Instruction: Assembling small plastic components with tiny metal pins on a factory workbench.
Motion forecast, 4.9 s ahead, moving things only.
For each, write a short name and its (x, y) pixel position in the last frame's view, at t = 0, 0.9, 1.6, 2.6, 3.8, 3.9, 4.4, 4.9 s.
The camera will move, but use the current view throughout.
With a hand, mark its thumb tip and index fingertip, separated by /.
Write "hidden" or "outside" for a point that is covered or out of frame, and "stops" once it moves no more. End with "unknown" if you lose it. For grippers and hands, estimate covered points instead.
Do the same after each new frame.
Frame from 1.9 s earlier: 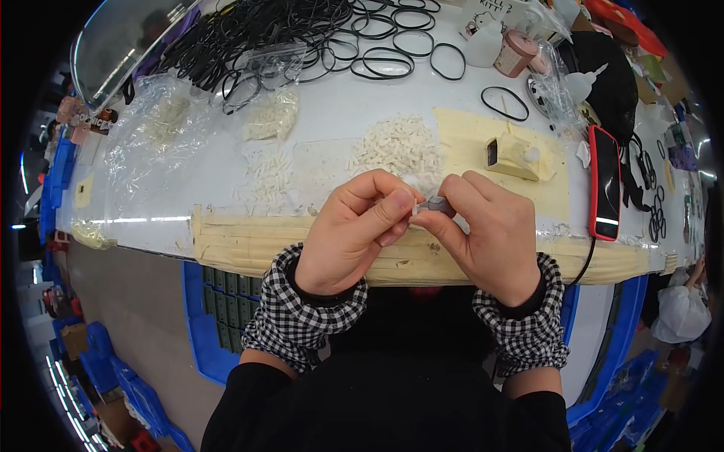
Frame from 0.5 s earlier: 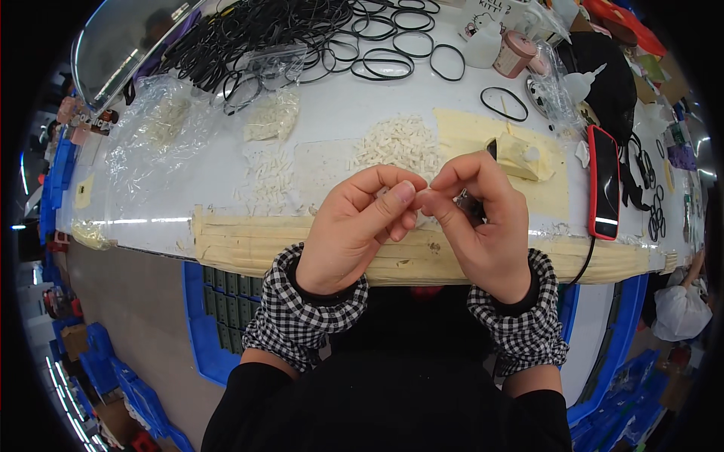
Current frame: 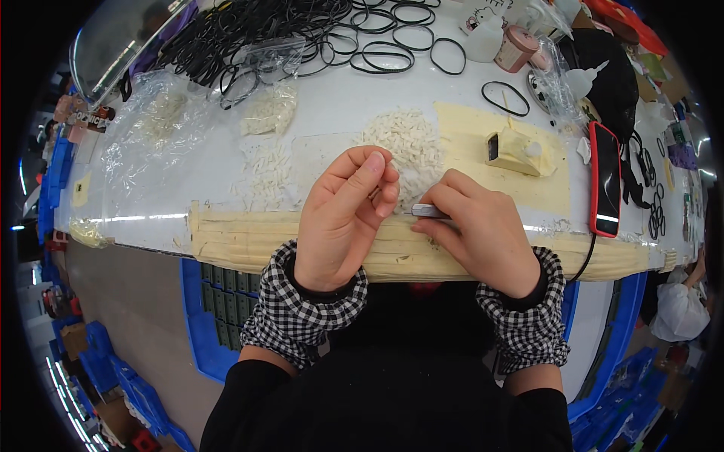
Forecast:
small metal blade: (428, 210) (467, 228) (436, 201) (437, 204) (436, 188) (432, 188) (449, 216) (452, 224)
left hand: (370, 159)/(388, 156) (400, 191)/(415, 197) (402, 188)/(411, 194) (404, 193)/(410, 197) (353, 163)/(374, 151) (354, 160)/(374, 151) (405, 190)/(425, 206) (398, 181)/(421, 183)
right hand: (424, 224)/(433, 207) (434, 213)/(437, 199) (412, 218)/(451, 204) (414, 223)/(449, 210) (434, 196)/(443, 187) (432, 196)/(440, 187) (435, 208)/(435, 188) (435, 202)/(432, 179)

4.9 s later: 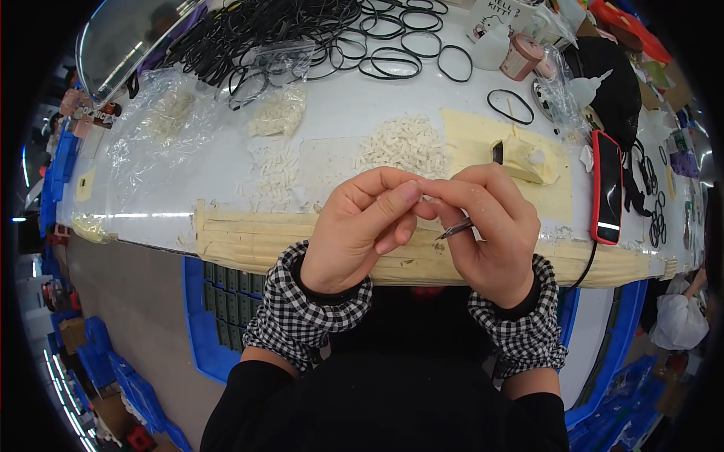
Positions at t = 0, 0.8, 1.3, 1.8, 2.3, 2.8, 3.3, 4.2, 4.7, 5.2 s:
small metal blade: (456, 229) (444, 199) (443, 205) (443, 206) (481, 190) (460, 230) (461, 219) (434, 197) (452, 182) (445, 193)
small white plastic piece: hidden (422, 200) (425, 205) (424, 206) (412, 190) (412, 187) (413, 188) (414, 193) (402, 185) hidden
left hand: (404, 186)/(426, 188) (406, 191)/(420, 194) (412, 196)/(423, 197) (411, 195)/(421, 199) (400, 181)/(416, 189) (395, 176)/(407, 180) (398, 178)/(413, 188) (398, 179)/(410, 187) (389, 176)/(406, 187) (352, 163)/(373, 150)
right hand: (440, 207)/(438, 185) (419, 211)/(458, 207) (422, 216)/(456, 210) (423, 217)/(459, 212) (458, 197)/(472, 191) (453, 218)/(430, 166) (423, 232)/(436, 193) (413, 205)/(451, 203) (436, 192)/(459, 187) (462, 192)/(440, 164)

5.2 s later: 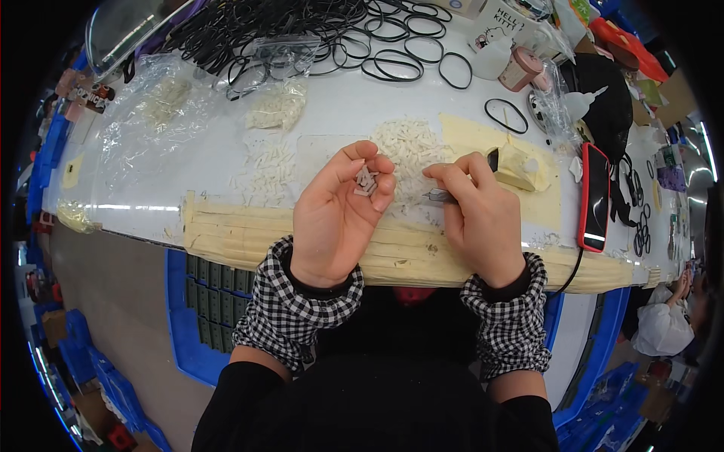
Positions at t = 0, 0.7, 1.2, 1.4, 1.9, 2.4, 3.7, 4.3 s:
small metal blade: (440, 197) (474, 225) (510, 217) (510, 205) (451, 199) (446, 207) (471, 208) (472, 208)
handful of small white plastic pieces: (364, 182) (372, 184) (390, 203) (390, 202) (390, 199) (390, 196) (381, 194) hidden
small white plastic piece: hidden hidden hidden (439, 192) (425, 199) (428, 208) hidden hidden
left hand: (351, 161)/(373, 150) (360, 158)/(385, 151) (397, 172)/(418, 178) (416, 190)/(430, 191) (409, 186)/(420, 197) (414, 193)/(418, 203) (371, 167)/(398, 162) (415, 193)/(429, 197)
right hand: (456, 196)/(437, 168) (471, 230)/(469, 217) (469, 202)/(464, 186) (450, 197)/(449, 185) (423, 222)/(441, 197) (422, 223)/(458, 215) (463, 215)/(466, 205) (456, 209)/(445, 189)

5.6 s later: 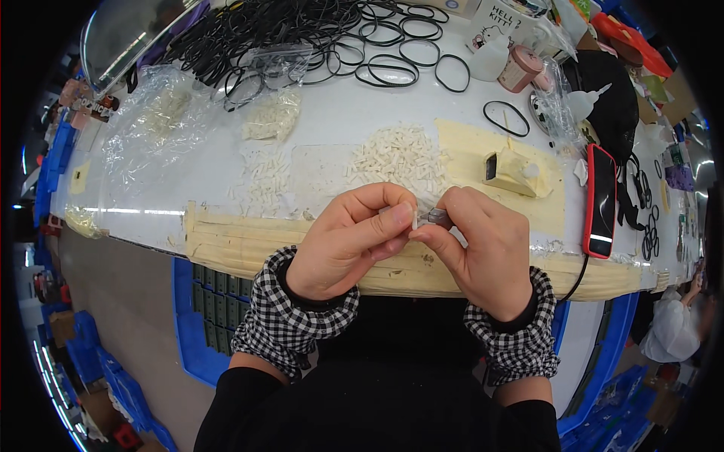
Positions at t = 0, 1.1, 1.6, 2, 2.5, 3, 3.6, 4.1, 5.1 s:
small metal blade: (437, 216) (443, 224) (449, 230) (465, 223) (493, 225) (440, 217) (436, 221) (436, 219) (450, 221)
left hand: (400, 206)/(413, 215) (401, 203)/(407, 218) (379, 182)/(397, 175) (397, 188)/(413, 189) (408, 205)/(424, 207) (398, 198)/(409, 210) (403, 205)/(403, 220) (404, 204)/(403, 219) (379, 174)/(404, 181)
right hand: (411, 233)/(450, 223) (422, 236)/(459, 227) (442, 243)/(452, 229) (454, 229)/(458, 211) (448, 218)/(446, 205) (412, 237)/(444, 217) (413, 233)/(453, 228) (412, 234)/(454, 227) (440, 226)/(449, 214)

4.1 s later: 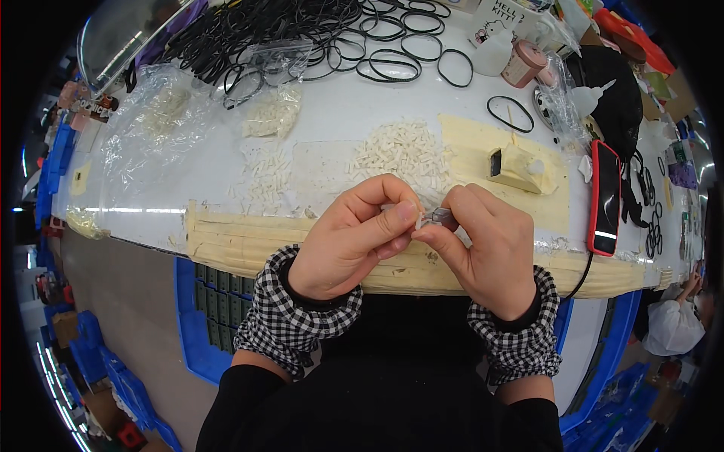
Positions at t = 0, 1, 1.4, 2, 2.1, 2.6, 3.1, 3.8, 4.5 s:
small metal blade: (440, 216) (454, 218) (451, 217) (458, 245) (461, 240) (442, 212) (439, 213) (459, 211) (439, 276)
left hand: (407, 202)/(406, 217) (381, 170)/(407, 177) (384, 172)/(411, 178) (403, 196)/(421, 210) (402, 194)/(416, 208) (402, 194)/(414, 206) (404, 197)/(411, 211) (380, 175)/(403, 173) (410, 195)/(421, 207)
right hand: (416, 232)/(458, 224) (444, 224)/(453, 211) (441, 222)/(448, 210) (434, 222)/(437, 208) (434, 221)/(439, 208) (415, 226)/(452, 214) (417, 225)/(457, 221) (454, 218)/(462, 207) (446, 234)/(438, 211)

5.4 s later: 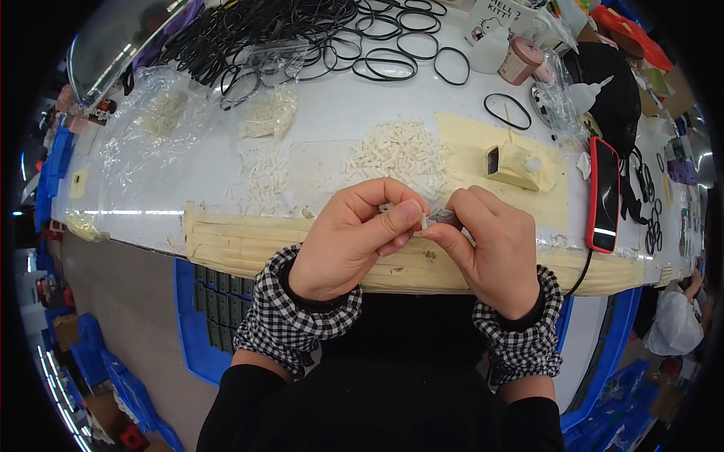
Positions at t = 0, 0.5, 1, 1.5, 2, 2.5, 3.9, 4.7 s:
small metal blade: (445, 217) (443, 222) (477, 199) (446, 200) (448, 221) (432, 211) (430, 216) (498, 231)
handful of small white plastic pieces: (386, 208) (386, 208) (383, 207) (380, 206) hidden hidden (366, 194) (385, 207)
small white plastic piece: (424, 223) (422, 222) (415, 208) hidden hidden hidden hidden hidden
left hand: (410, 203)/(418, 214) (410, 201)/(416, 216) (400, 188)/(410, 206) (380, 175)/(401, 172) (406, 197)/(419, 211) (399, 190)/(419, 207) (351, 166)/(373, 161) (407, 205)/(430, 200)
right hand: (421, 234)/(459, 224) (420, 237)/(457, 230) (465, 201)/(478, 197) (444, 209)/(453, 196) (415, 229)/(437, 210) (411, 225)/(451, 216) (428, 225)/(436, 212) (433, 214)/(433, 195)

